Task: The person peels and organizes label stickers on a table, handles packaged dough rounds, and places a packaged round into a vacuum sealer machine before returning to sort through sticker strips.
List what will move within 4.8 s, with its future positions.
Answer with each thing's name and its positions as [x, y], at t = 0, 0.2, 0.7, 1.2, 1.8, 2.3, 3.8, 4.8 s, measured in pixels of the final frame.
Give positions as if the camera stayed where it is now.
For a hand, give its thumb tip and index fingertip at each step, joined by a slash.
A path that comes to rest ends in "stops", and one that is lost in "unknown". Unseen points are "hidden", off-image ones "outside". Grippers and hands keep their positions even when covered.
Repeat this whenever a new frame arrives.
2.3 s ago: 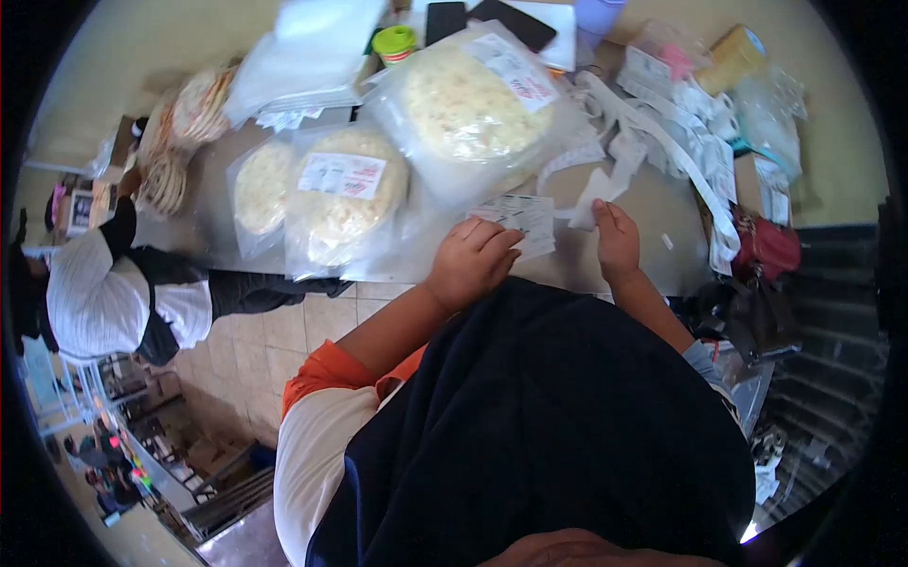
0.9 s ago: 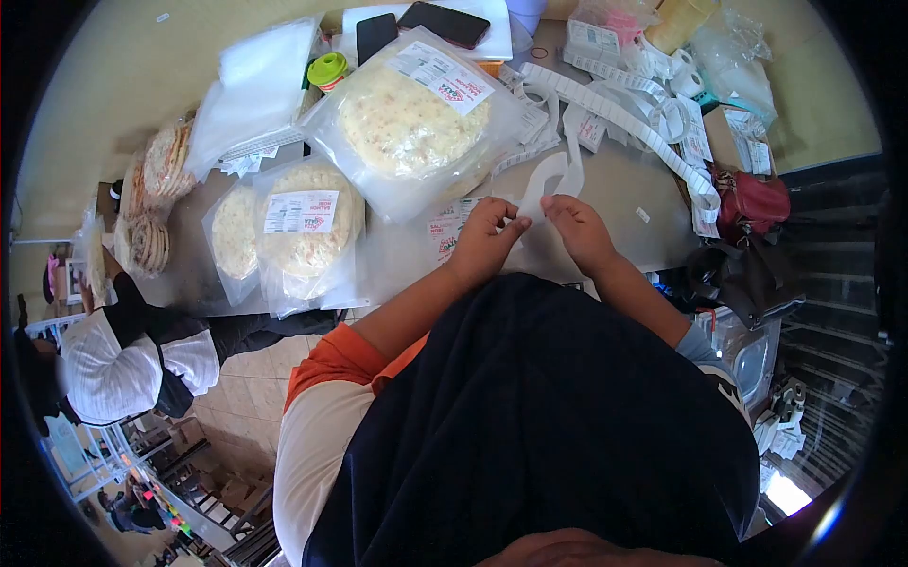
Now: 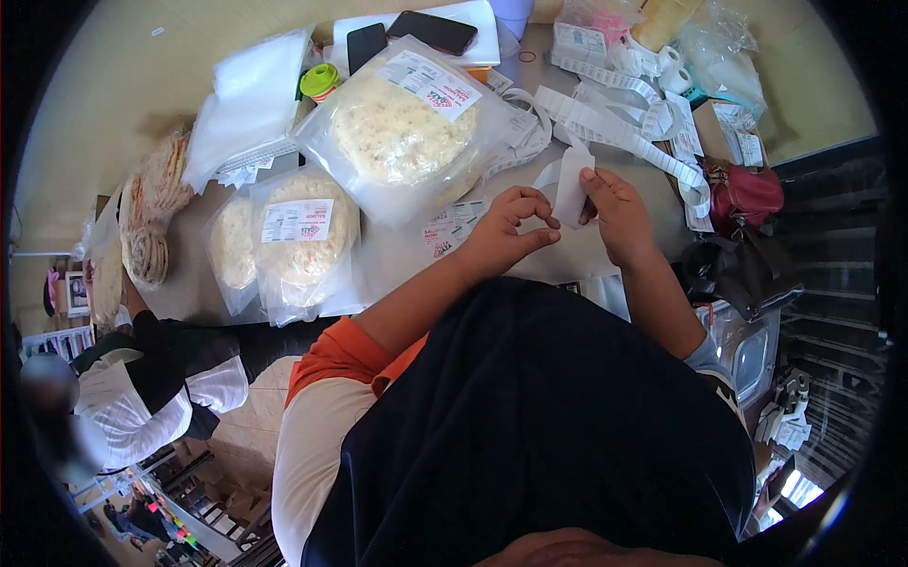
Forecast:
white sticker backing strip: [572, 184] [560, 190] [528, 184] [560, 102] [516, 210] [515, 215] [533, 220] [495, 206]
left hand: [554, 240]/[552, 209] [560, 231]/[557, 212] [497, 175]/[516, 176] [524, 104]/[544, 92] [507, 255]/[478, 228] [512, 219]/[499, 192] [523, 253]/[533, 237] [502, 264]/[506, 247]
right hand: [583, 172]/[571, 193] [573, 192]/[564, 206] [570, 221]/[571, 187] [556, 200]/[586, 171] [539, 236]/[543, 250] [530, 257]/[528, 214] [548, 237]/[545, 245] [524, 229]/[528, 238]

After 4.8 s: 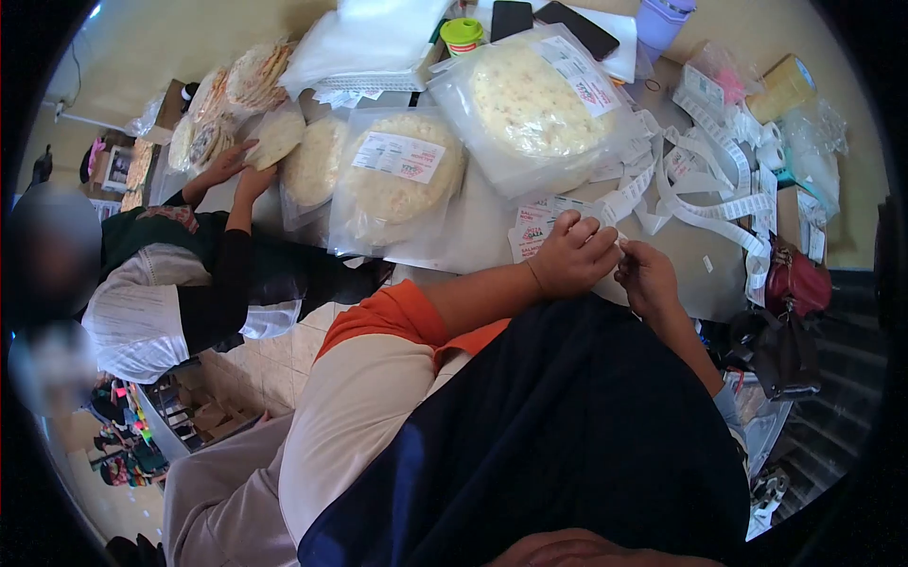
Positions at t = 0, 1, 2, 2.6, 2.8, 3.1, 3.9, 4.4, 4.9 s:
white sticker backing strip: [621, 208] [655, 202] stops
printed product label: [542, 227] [542, 227] [575, 232] [594, 219] [585, 224] [585, 231] [583, 238] [571, 217] [389, 211]
left hand: [602, 265]/[613, 250] [556, 244]/[546, 235] [539, 230]/[537, 223] [565, 233]/[560, 225] [554, 237]/[550, 231] [555, 241]/[551, 238] [555, 248]/[549, 248] [542, 236]/[544, 235] [382, 235]/[384, 230]
right hand: [626, 241]/[626, 251] [602, 269]/[593, 261] [582, 270]/[578, 258] stops

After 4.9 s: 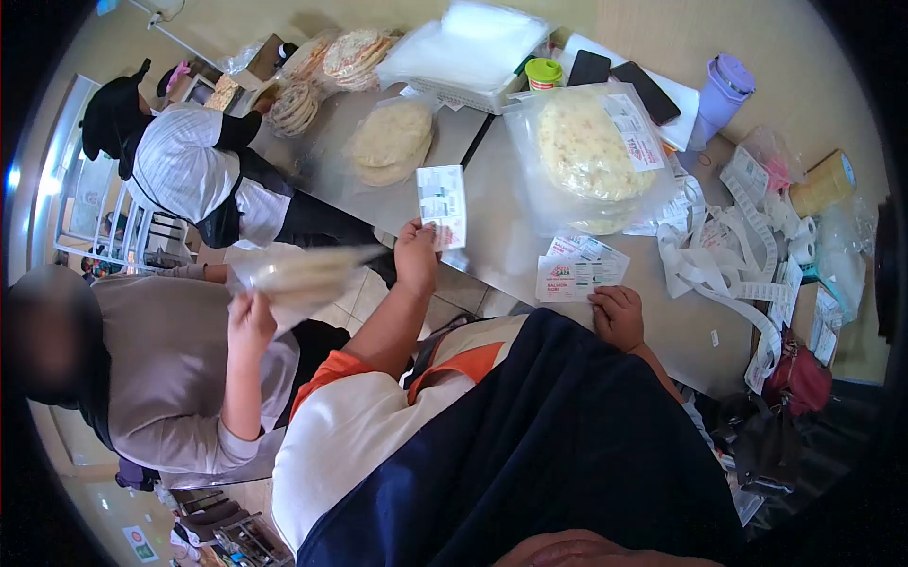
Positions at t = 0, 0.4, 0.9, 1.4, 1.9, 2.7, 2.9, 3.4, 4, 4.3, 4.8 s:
printed product label: [441, 207] [368, 185] [378, 143] [383, 130] [399, 146] [429, 178] [453, 202] [460, 214] stops
bagged dough round: [392, 135] [392, 135] [392, 135] [383, 135] [387, 141] [419, 178] [446, 198] [460, 213] stops
left hand: [429, 224]/[432, 221] [368, 201]/[371, 199] [376, 151]/[379, 148] [366, 146]/[353, 149] [373, 135]/[381, 122] [438, 217]/[452, 205] [449, 247]/[467, 237] [400, 253]/[399, 240] [463, 306]/[458, 306] [472, 323]/[466, 325] [495, 313]/[490, 314]
right hand: [599, 309]/[595, 299] [597, 309]/[593, 297] [596, 307]/[592, 294] [592, 309]/[591, 291] [589, 307]/[589, 288] [590, 310]/[591, 292] [591, 311]/[592, 294] [593, 315]/[595, 296] [606, 315]/[611, 299] [664, 309]/[665, 306] [714, 296]/[712, 299]

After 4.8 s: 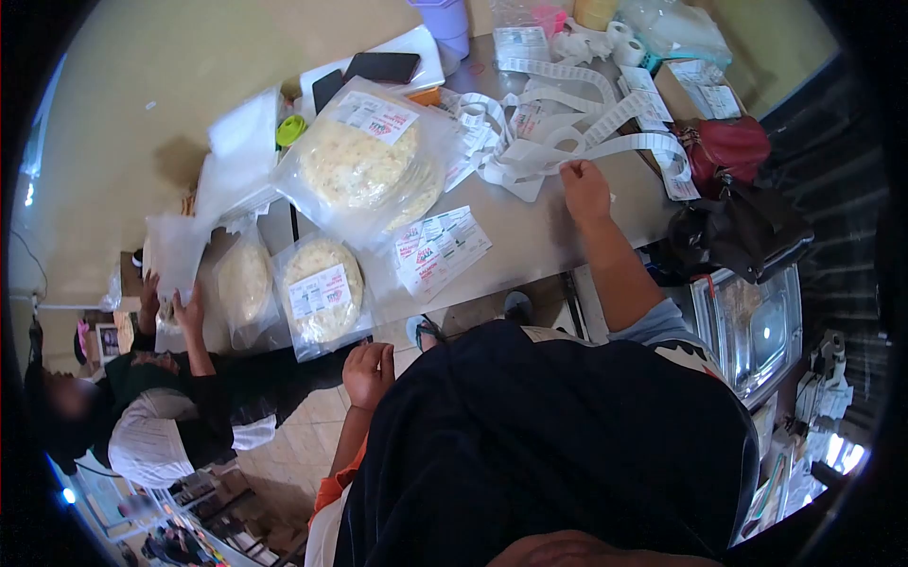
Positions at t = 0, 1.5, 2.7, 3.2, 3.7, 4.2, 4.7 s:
long printed sticker strip: [603, 147] [614, 167] [579, 235] [603, 231] [569, 238] [518, 245] [508, 248]
left hand: [388, 347]/[385, 351] [444, 303]/[439, 299] [573, 236]/[575, 238] [484, 255]/[473, 229] [457, 271]/[455, 256] [484, 281]/[485, 279] [480, 286]/[481, 282]
right hand: [564, 167]/[567, 170] [607, 190]/[605, 191] [601, 271]/[575, 274] [617, 254]/[590, 272] [528, 297]/[524, 288] [497, 324]/[500, 316] [496, 324]/[513, 317]

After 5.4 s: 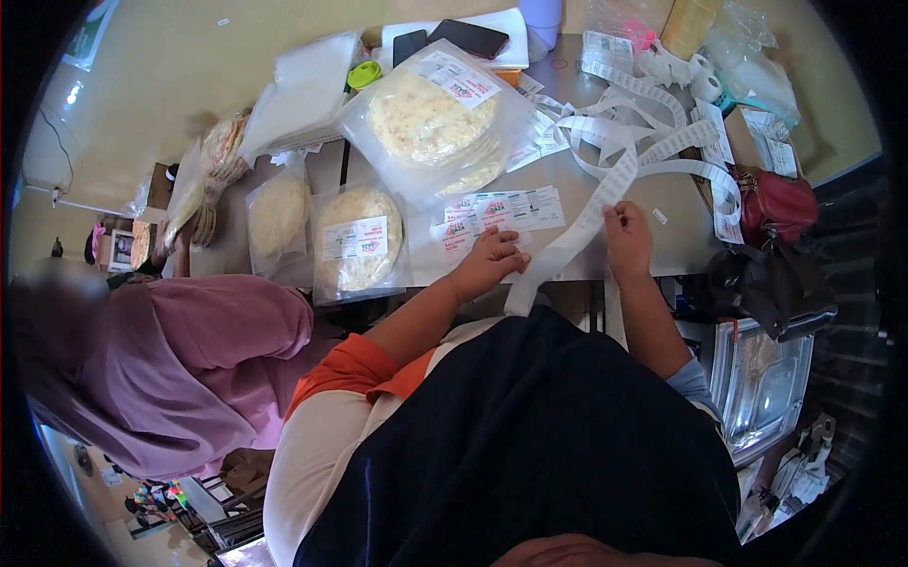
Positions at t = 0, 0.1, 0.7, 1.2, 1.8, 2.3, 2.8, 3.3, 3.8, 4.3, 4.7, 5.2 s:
long printed sticker strip: [585, 224] [604, 211] [638, 226] [599, 240] [600, 242] [609, 260] [617, 270] [614, 264] [570, 233] [552, 201] stops
printed product label: [514, 210] [514, 210] [514, 210] [514, 210] [514, 210] [514, 210] [514, 210] [516, 205] [488, 205] [295, 269] [296, 225] [293, 181]
bagged dough round: [184, 198] [184, 198] [184, 198] [184, 198] [184, 198] [184, 198] [184, 198] [184, 198] [184, 198] [184, 198] [184, 198] [234, 215]
left hand: [522, 268]/[522, 270] [517, 257]/[516, 261] [552, 249]/[549, 229] [571, 278]/[566, 267] [514, 216]/[507, 216] [526, 219]/[516, 220] [520, 226]/[500, 208] [496, 211]/[489, 205] [449, 217]/[453, 212] [278, 283]/[284, 284] [277, 241]/[283, 241] [270, 207]/[279, 204]
right hand: [607, 207]/[612, 207] [629, 206]/[635, 203] [661, 211]/[653, 215] [600, 248]/[594, 264] [595, 253]/[589, 261] [599, 281]/[592, 292] [608, 292]/[599, 298] [606, 284]/[598, 291] [557, 256]/[556, 256] [529, 236]/[541, 237] stops

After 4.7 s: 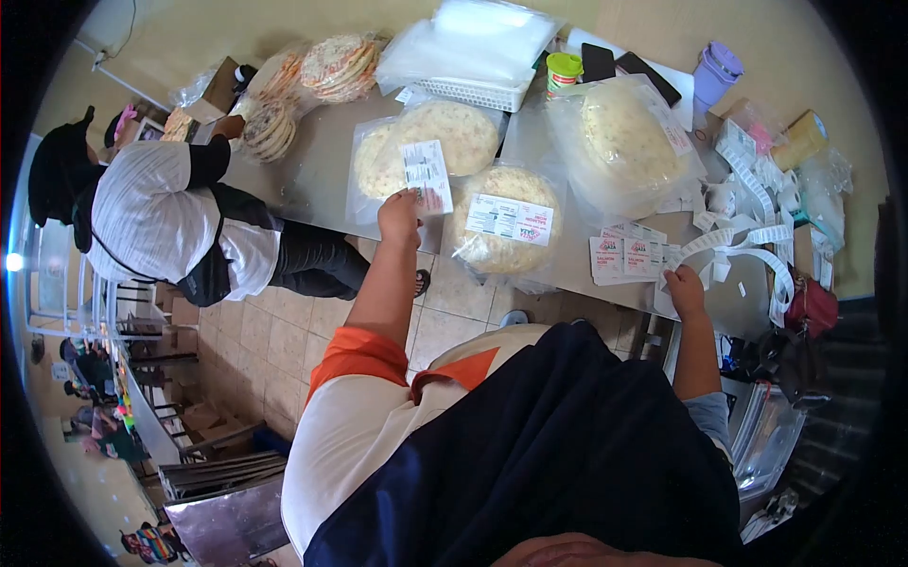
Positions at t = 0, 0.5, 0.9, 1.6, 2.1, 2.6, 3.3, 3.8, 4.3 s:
long printed sticker strip: [691, 248] [687, 252] [691, 251] [720, 259] [733, 267] [709, 260] [706, 261] [720, 253] [695, 254]
printed product label: [426, 177] [445, 130] [469, 143] [513, 171] stops
bagged dough round: [448, 137] [448, 134] [474, 147] [502, 203] stops
left hand: [412, 187]/[416, 189] [427, 146]/[434, 147] [445, 92]/[453, 91] [619, 281]/[613, 280] [712, 299]/[723, 287] [685, 262]/[674, 262] [686, 266]/[665, 255] [673, 269]/[664, 233] [634, 256]/[638, 242]
right hand: [667, 272]/[671, 276] [665, 273]/[667, 275] [667, 272]/[669, 276] [714, 268]/[703, 272] [725, 276]/[715, 280] [704, 279]/[698, 281] [706, 276]/[700, 280] [713, 276]/[705, 277] [681, 277]/[674, 267]

